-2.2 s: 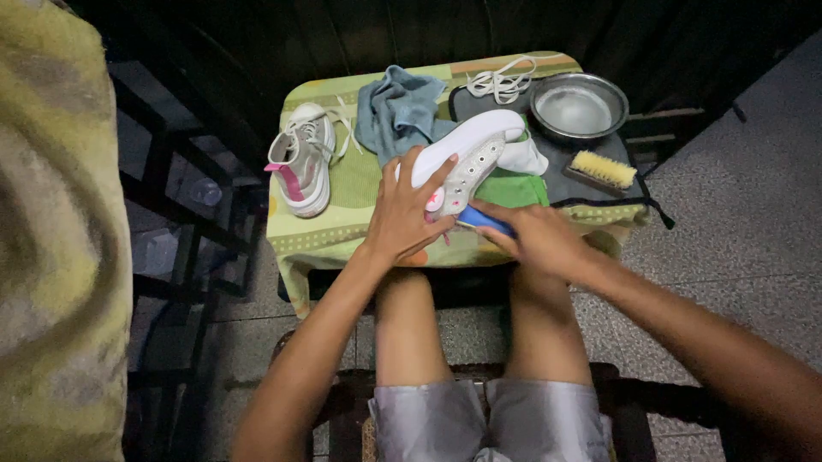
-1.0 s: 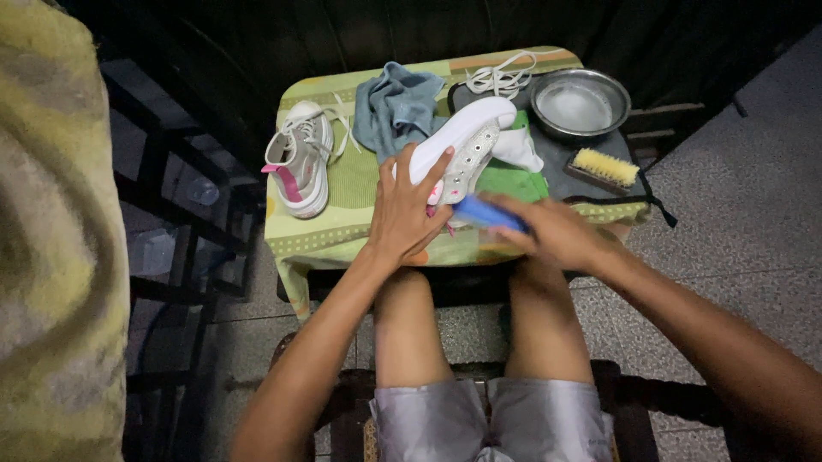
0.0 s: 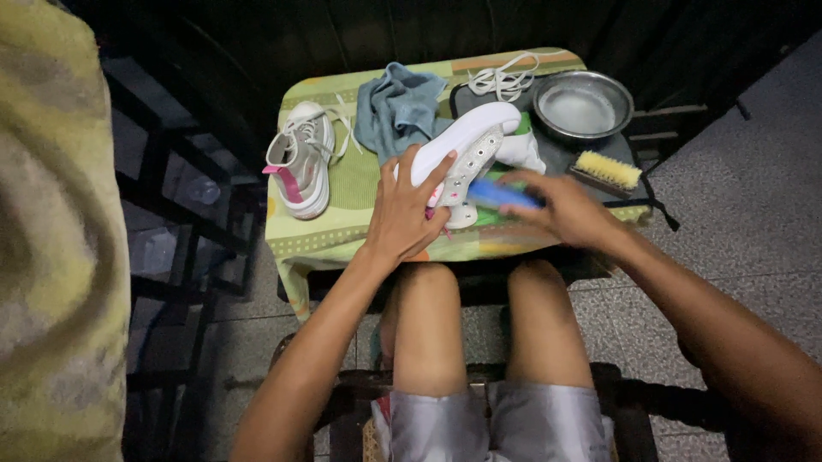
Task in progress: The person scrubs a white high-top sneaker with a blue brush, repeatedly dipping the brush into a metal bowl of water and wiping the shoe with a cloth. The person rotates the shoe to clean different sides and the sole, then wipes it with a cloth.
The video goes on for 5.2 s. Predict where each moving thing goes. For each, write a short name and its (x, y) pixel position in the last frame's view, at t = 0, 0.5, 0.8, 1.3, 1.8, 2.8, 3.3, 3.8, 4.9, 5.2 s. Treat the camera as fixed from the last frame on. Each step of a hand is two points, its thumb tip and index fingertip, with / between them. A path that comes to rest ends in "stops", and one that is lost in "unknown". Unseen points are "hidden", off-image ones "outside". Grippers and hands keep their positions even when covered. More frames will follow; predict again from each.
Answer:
blue and yellow handled brush: (505, 196) (487, 224) (487, 226) (604, 86) (617, 79) (532, 178) (495, 192) (477, 215) (490, 193) (491, 193)
right hand: (505, 206)/(496, 179) (490, 235)/(480, 210) (494, 238)/(482, 211) (607, 105)/(617, 76) (621, 100)/(637, 65) (541, 193)/(529, 158) (493, 201)/(484, 173) (473, 224)/(459, 200) (488, 204)/(482, 181) (485, 200)/(479, 172)

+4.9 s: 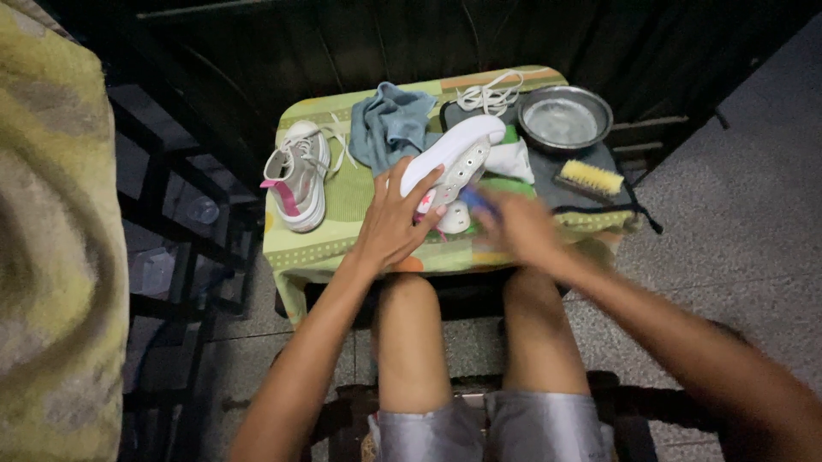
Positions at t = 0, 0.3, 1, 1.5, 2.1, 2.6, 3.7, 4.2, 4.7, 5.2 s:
blue and yellow handled brush: (480, 203) (482, 202) (467, 227) (485, 220) (490, 213) (486, 221) (501, 193) (498, 193) (480, 228) (493, 184)
left hand: (442, 208)/(440, 168) (442, 210)/(440, 169) (448, 214)/(441, 167) (446, 217)/(440, 168) (444, 215)/(437, 168) (441, 215)/(436, 169) (442, 217)/(438, 168) (440, 217)/(436, 168) (440, 218)/(437, 169) (407, 193)/(408, 154)
right hand: (479, 214)/(473, 191) (476, 209)/(469, 183) (461, 232)/(454, 213) (479, 227)/(459, 203) (492, 222)/(472, 197) (490, 233)/(466, 214) (496, 202)/(484, 172) (503, 205)/(487, 188) (482, 247)/(459, 217) (493, 205)/(481, 167)

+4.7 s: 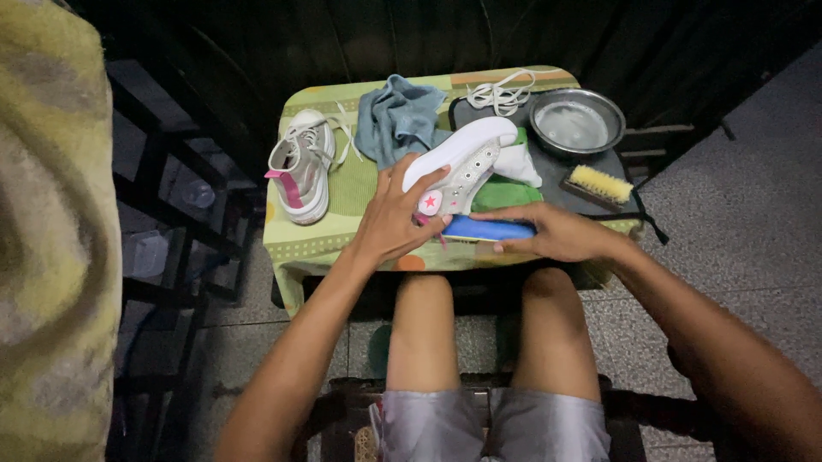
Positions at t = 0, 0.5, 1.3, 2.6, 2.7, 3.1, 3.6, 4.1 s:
white unlaced high-top sneaker: (461, 163) (449, 161) (465, 169) (462, 165) (462, 168) (460, 169) (457, 155) (372, 140)
blue and yellow handled brush: (488, 230) (505, 188) (511, 214) (518, 197) (487, 234) (521, 241) (620, 93) (527, 172)
blue-gray cloth: (398, 117) (398, 117) (398, 117) (398, 117) (398, 117) (398, 117) (398, 117) (420, 114)
left hand: (447, 218)/(447, 168) (415, 191)/(417, 150) (441, 219)/(442, 163) (438, 214)/(443, 163) (437, 213)/(444, 164) (448, 222)/(443, 164) (445, 165)/(423, 166) (355, 157)/(360, 151)
right hand: (489, 249)/(467, 217) (502, 207)/(492, 167) (499, 228)/(479, 196) (510, 207)/(503, 169) (477, 237)/(473, 206) (499, 235)/(482, 206) (599, 132)/(599, 110) (412, 155)/(421, 106)

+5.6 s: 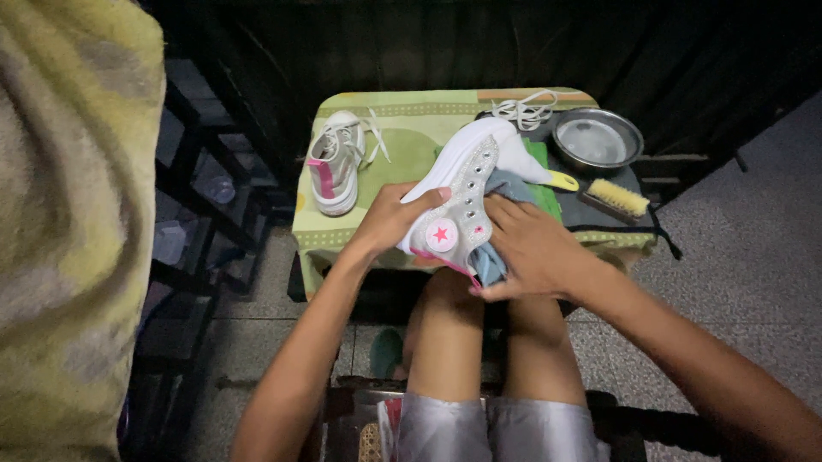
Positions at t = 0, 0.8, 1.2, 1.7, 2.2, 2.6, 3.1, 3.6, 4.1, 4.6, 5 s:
white unlaced high-top sneaker: (462, 193) (473, 191) (477, 189) (401, 136) (403, 155) (433, 145) (446, 166) (452, 173) (451, 165) (456, 178) (456, 179)
blue and yellow handled brush: (557, 180) (557, 180) (557, 180) (557, 180) (523, 169) (509, 164) (594, 140) (628, 116) (570, 181) (514, 232) (517, 240)
blue-gray cloth: (501, 218) (509, 225) (511, 222) (544, 244) (487, 222) (475, 239) stops
left hand: (448, 198)/(439, 210) (459, 202)/(449, 188) (459, 200)/(452, 186) (374, 152)/(381, 144) (376, 169)/(370, 140) (418, 163)/(412, 143) (433, 191)/(432, 165) (426, 168)/(429, 147) (433, 155)/(428, 144) (465, 173)/(444, 151) (465, 175)/(448, 149)
right hand: (474, 294)/(472, 214) (477, 291)/(463, 261) (472, 279)/(481, 272) (526, 177)/(533, 196) (464, 153)/(461, 164) (534, 186)/(526, 170) (597, 152)/(613, 141) (623, 144)/(651, 121) (576, 219)/(574, 165) (515, 254)/(503, 225) (514, 263)/(497, 227)

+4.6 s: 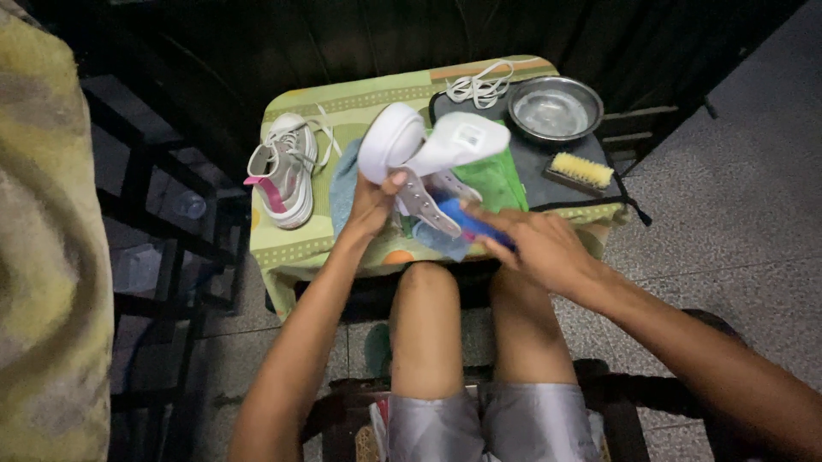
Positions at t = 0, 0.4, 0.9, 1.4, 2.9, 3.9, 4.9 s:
white unlaced high-top sneaker: (414, 167) (414, 168) (413, 171) (405, 176) (405, 176) (412, 171) (395, 160)
blue and yellow handled brush: (474, 223) (477, 233) (477, 231) (461, 233) (456, 223) (467, 225) (475, 242)
left hand: (420, 163)/(399, 138) (420, 164)/(402, 137) (408, 172)/(397, 143) (394, 173)/(385, 144) (391, 180)/(386, 151) (410, 172)/(396, 142) (392, 146)/(377, 134)
right hand: (482, 242)/(468, 213) (482, 252)/(461, 216) (475, 244)/(457, 210) (467, 250)/(458, 220) (461, 245)/(447, 207) (472, 246)/(453, 210) (485, 275)/(471, 226)

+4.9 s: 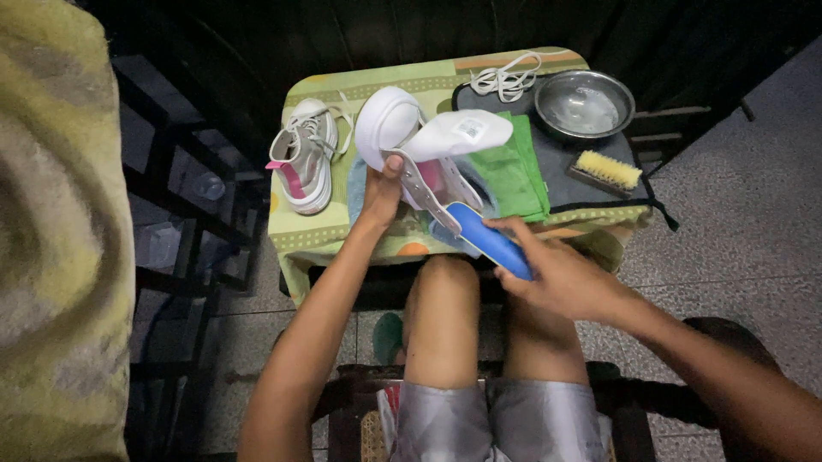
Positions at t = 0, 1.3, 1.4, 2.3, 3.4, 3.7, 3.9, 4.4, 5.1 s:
white unlaced high-top sneaker: (414, 154) (408, 148) (406, 146) (397, 141) (381, 147) (393, 156) (396, 157) (426, 171) (391, 135)
blue and yellow handled brush: (489, 241) (520, 214) (493, 206) (558, 178) hidden hidden (500, 189) (500, 189) hidden
blue-gray cloth: (443, 228) (443, 228) (443, 228) (443, 228) (498, 201) (473, 171) (454, 162) (487, 178) (506, 222)
left hand: (412, 140)/(397, 127) (396, 128)/(377, 137) (395, 126)/(377, 134) (366, 139)/(381, 128) (349, 129)/(384, 117) (375, 137)/(403, 136) (384, 140)/(413, 144) (421, 149)/(430, 163) (396, 125)/(379, 130)
right hand: (498, 275)/(487, 225) (551, 240)/(513, 199) (522, 233)/(489, 193) (569, 215)/(556, 159) (459, 188)/(441, 152) (465, 259)/(453, 204) (454, 235)/(459, 225) (470, 253)/(476, 246) (517, 152)/(525, 168)

